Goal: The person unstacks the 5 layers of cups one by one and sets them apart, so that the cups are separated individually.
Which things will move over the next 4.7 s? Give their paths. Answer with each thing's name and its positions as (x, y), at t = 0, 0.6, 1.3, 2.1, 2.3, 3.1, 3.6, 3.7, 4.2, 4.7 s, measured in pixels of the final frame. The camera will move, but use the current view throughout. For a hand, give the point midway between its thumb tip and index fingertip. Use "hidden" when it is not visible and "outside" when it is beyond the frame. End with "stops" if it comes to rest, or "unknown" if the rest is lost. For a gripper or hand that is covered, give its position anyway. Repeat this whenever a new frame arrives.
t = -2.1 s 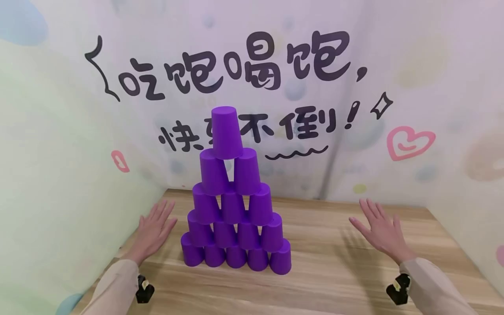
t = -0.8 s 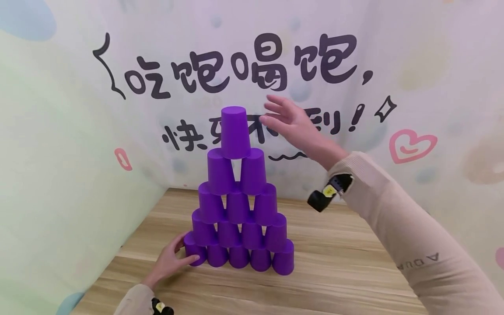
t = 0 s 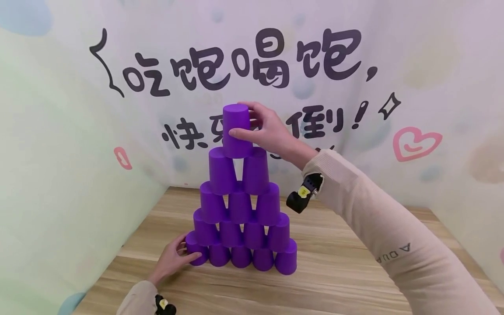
purple plastic cup: (237, 131) (274, 112) (335, 175) (334, 216) (333, 216) (337, 219) stops
purple plastic cup: (255, 171) (255, 171) (255, 171) (255, 171) (255, 171) (255, 171) (255, 171) (255, 171) (255, 171) (292, 146)
right hand: (233, 118) (272, 100) (334, 166) (333, 210) (333, 211) (321, 144) (263, 142) (257, 147) (253, 158) (291, 136)

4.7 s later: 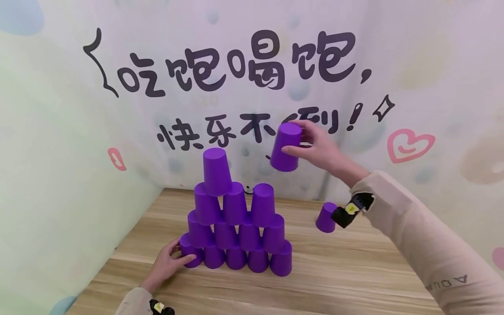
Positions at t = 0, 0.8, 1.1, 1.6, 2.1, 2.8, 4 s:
purple plastic cup: (287, 147) (360, 181) (358, 206) (348, 220) stops
right hand: (286, 137) (360, 172) (358, 198) (349, 214) (349, 210) (310, 144) (214, 162)

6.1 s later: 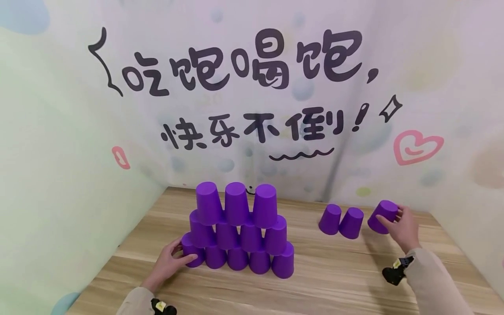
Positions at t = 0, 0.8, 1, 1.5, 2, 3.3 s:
purple plastic cup: (383, 217) (373, 227) stops
right hand: (385, 210) (376, 222) (380, 214) (379, 159) (331, 143) (263, 197)

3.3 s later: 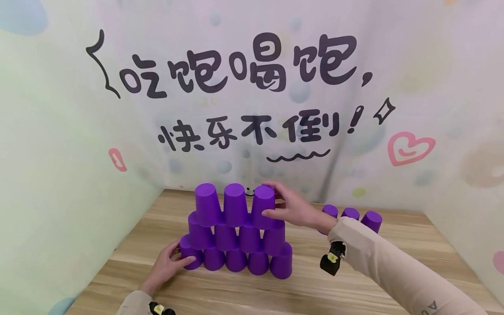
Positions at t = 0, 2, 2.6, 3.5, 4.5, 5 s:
purple plastic cup: (263, 207) (403, 214) (391, 230) stops
right hand: (261, 198) (405, 208) (394, 224) (408, 193) (282, 158) (238, 188)

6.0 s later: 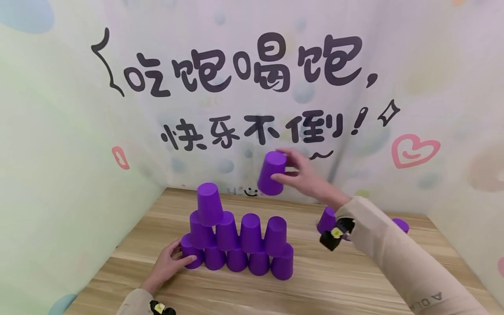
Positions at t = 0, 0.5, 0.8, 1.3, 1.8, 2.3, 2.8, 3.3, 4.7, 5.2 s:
purple plastic cup: (272, 173) (346, 179) (376, 206) (400, 248) (407, 253) (410, 253) stops
purple plastic cup: (209, 204) (209, 204) (209, 204) (209, 204) (209, 204) (209, 204) (209, 204) (209, 204) (210, 204) (251, 169)
right hand: (273, 164) (347, 169) (379, 197) (402, 238) (410, 245) (412, 244) (407, 195) (329, 149) (206, 190) (248, 156)

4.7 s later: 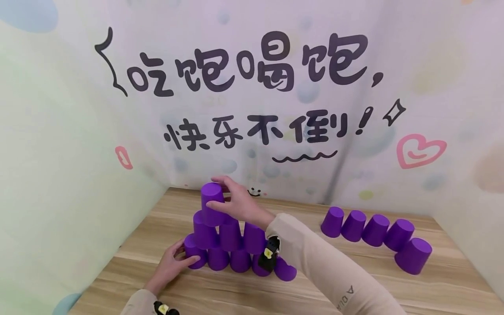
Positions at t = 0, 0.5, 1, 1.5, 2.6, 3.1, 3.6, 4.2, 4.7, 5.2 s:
purple plastic cup: (213, 204) (254, 169) (346, 171) (393, 217) (392, 252) (392, 251) (395, 247) stops
purple plastic cup: (279, 237) (279, 237) (279, 237) (279, 237) (279, 237) (279, 237) (279, 237) (279, 237) (279, 237) (295, 219)
right hand: (209, 190) (252, 156) (345, 157) (394, 203) (393, 242) (393, 242) (382, 206) (305, 202) (277, 223) (297, 208)

